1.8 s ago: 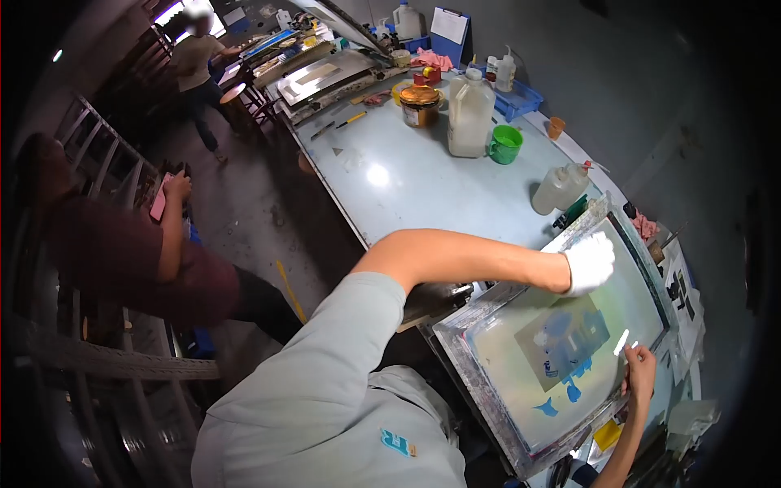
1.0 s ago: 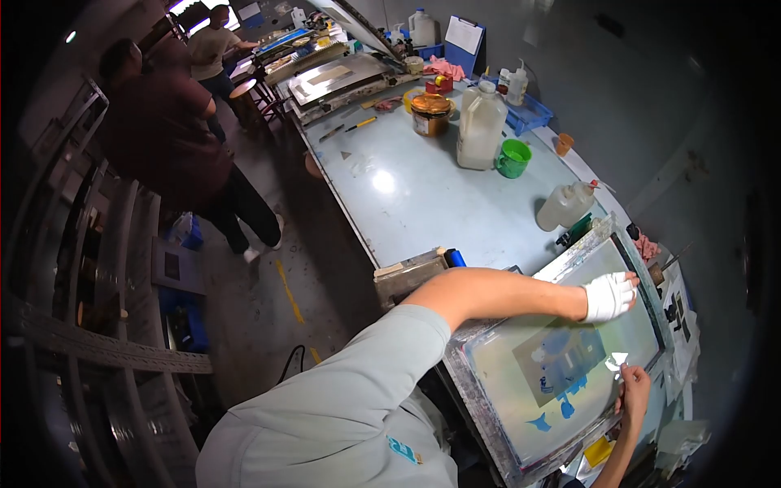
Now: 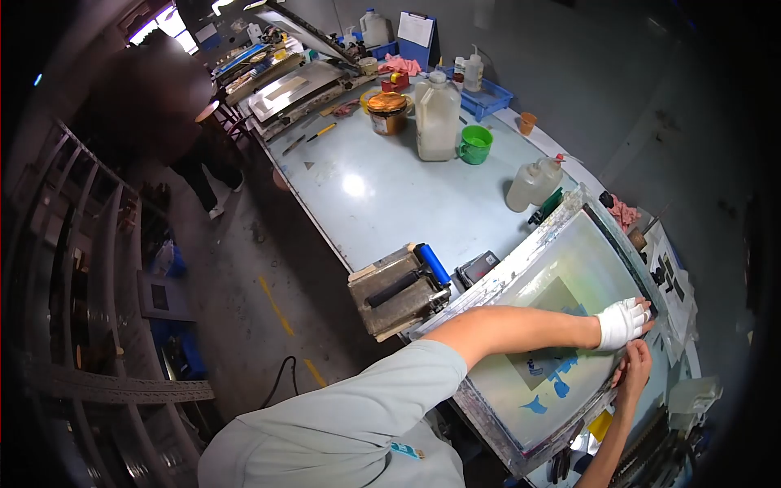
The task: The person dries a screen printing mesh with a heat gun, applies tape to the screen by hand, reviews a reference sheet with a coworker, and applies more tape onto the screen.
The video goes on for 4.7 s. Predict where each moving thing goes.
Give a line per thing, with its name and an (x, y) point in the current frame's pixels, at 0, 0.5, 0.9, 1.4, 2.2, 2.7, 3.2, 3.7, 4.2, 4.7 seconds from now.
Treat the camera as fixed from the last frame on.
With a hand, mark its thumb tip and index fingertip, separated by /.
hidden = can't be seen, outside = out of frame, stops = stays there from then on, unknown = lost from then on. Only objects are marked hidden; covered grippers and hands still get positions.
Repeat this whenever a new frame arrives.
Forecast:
printed reference sheet with yellow labels: hidden (689, 321) (681, 313) (687, 318) (681, 394) (567, 394) (532, 369) (528, 349) (529, 346) (522, 338)
left hand: (634, 338)/(649, 322) (569, 247)/(604, 241) (414, 249)/(425, 224) (397, 263)/(403, 240) (429, 256)/(437, 230) (538, 347)/(539, 333) (489, 352)/(494, 345) (474, 340)/(483, 326) (468, 346)/(479, 330) (466, 356)/(477, 341)
right hand: (633, 341)/(630, 349) (671, 345)/(663, 348) (685, 331)/(676, 341) (696, 342)/(690, 341) (670, 441)/(674, 432) (597, 422)/(591, 411) (587, 395)/(579, 383) (569, 390)/(565, 376) (576, 381)/(570, 366) (577, 371)/(570, 361)

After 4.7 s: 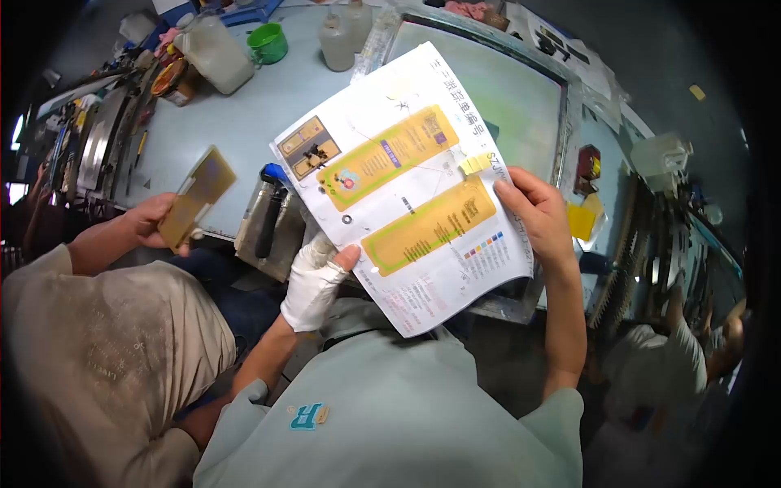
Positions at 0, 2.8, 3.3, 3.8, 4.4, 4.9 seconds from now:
printed reference sheet with yellow labels: (403, 189) hidden (206, 166) stops

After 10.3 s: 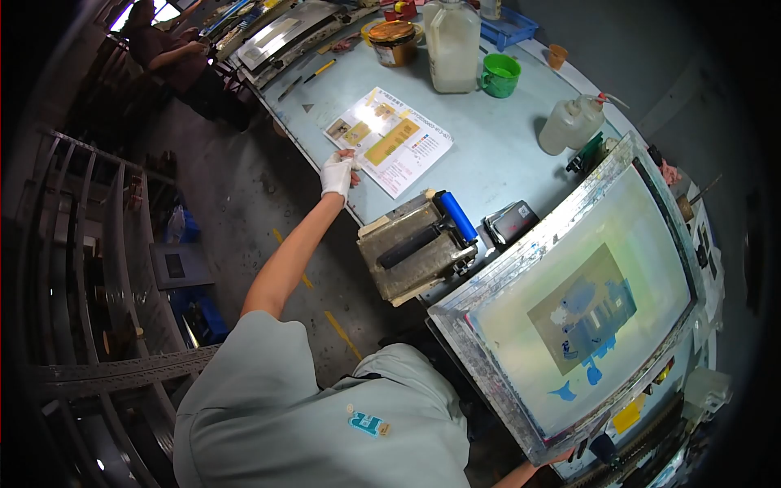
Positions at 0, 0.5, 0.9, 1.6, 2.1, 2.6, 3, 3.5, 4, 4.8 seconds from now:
yellowish roll of clear tape: (627, 416) (627, 416) (627, 416) (626, 415) (629, 431) (636, 435) (640, 435) (635, 431) (649, 428) (645, 405)
strip of clear tape: hidden hidden hidden hidden hidden hidden hidden (640, 406) (629, 347) (614, 277)
left hand: (352, 153)/(353, 153) (350, 154)/(351, 149) (345, 156)/(331, 145) (614, 292)/(607, 286) (633, 375)/(633, 374) (629, 374)/(629, 376) (635, 430)/(636, 401) (647, 414)/(630, 399) (639, 289)/(623, 280) (558, 157)/(543, 159)
right hand: (570, 423)/(585, 418) (570, 422)/(586, 416) (571, 435)/(572, 430) (634, 410)/(643, 398) (631, 419)/(638, 406) (636, 425)/(642, 415) (649, 424)/(652, 411) (651, 419)/(654, 404) (666, 418)/(666, 409) (661, 389)/(660, 388)

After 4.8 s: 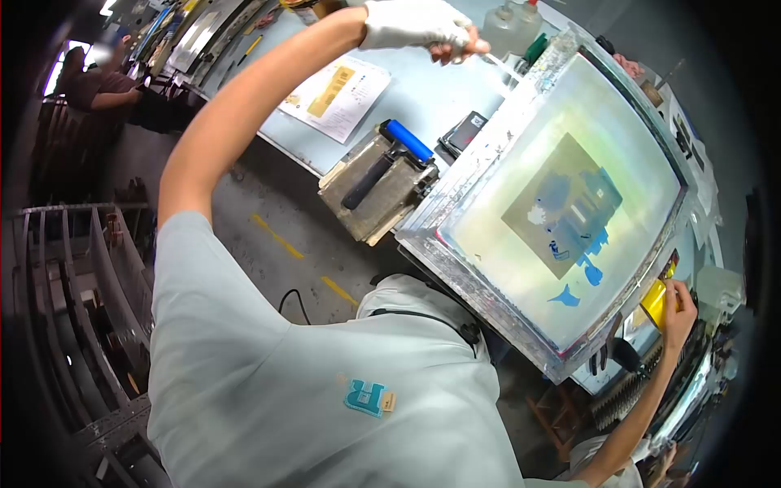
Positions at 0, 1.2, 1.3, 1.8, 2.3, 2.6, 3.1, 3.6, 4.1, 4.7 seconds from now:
yellowish roll of clear tape: (658, 304) (653, 312) (653, 312) (653, 312) (653, 312) (657, 327) (662, 340) (657, 336) (642, 312) (642, 312)
strip of clear tape: (586, 165) (589, 205) (589, 197) (580, 200) (581, 203) (594, 221) (613, 232) (609, 238) (601, 233) (603, 241)
left hand: (482, 50)/(469, 57) (461, 70)/(440, 71) (458, 62)/(435, 63) (446, 64)/(423, 69) (451, 72)/(427, 77) (476, 89)/(451, 92) (535, 131)/(509, 133) (542, 150)/(519, 149) stops
right hand: (671, 285)/(670, 284) (659, 293)/(661, 295) (662, 296)/(659, 302) (660, 291)/(658, 299) (658, 292)/(658, 301) (662, 308)/(660, 316) (670, 322)/(666, 330) (664, 318)/(660, 326) (657, 302)/(658, 304) (639, 314)/(636, 328)

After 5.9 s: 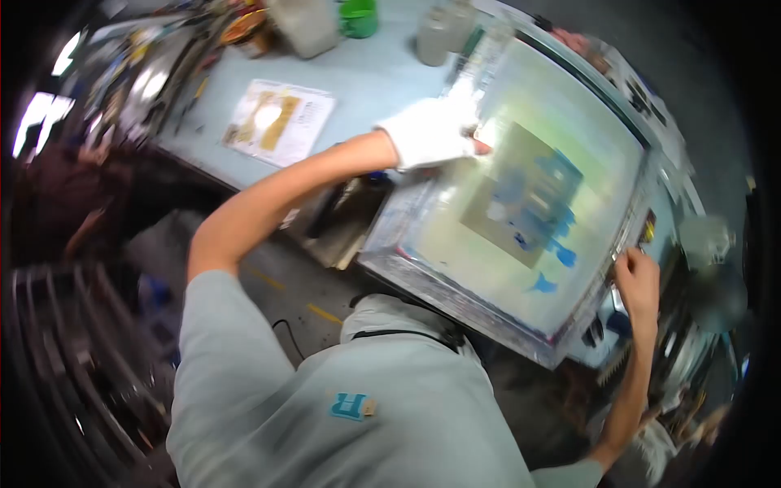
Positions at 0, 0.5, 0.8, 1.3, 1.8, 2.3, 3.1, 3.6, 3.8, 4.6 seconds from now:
strip of clear tape: (555, 203) (544, 212) (546, 220) (587, 168) (594, 177) (592, 158) (589, 145) stops
left hand: (490, 153)/(466, 150) (484, 152)/(465, 154) (487, 149)/(468, 148) (521, 121)/(488, 104) (520, 121)/(494, 104) (522, 101)/(503, 101) (523, 90)/(507, 89) stops
right hand: (623, 260)/(626, 270) (609, 282)/(619, 297) (605, 300)/(610, 320) (637, 227)/(640, 230) (639, 238)/(641, 241) (657, 218)/(652, 217) (651, 195)/(649, 198) stops

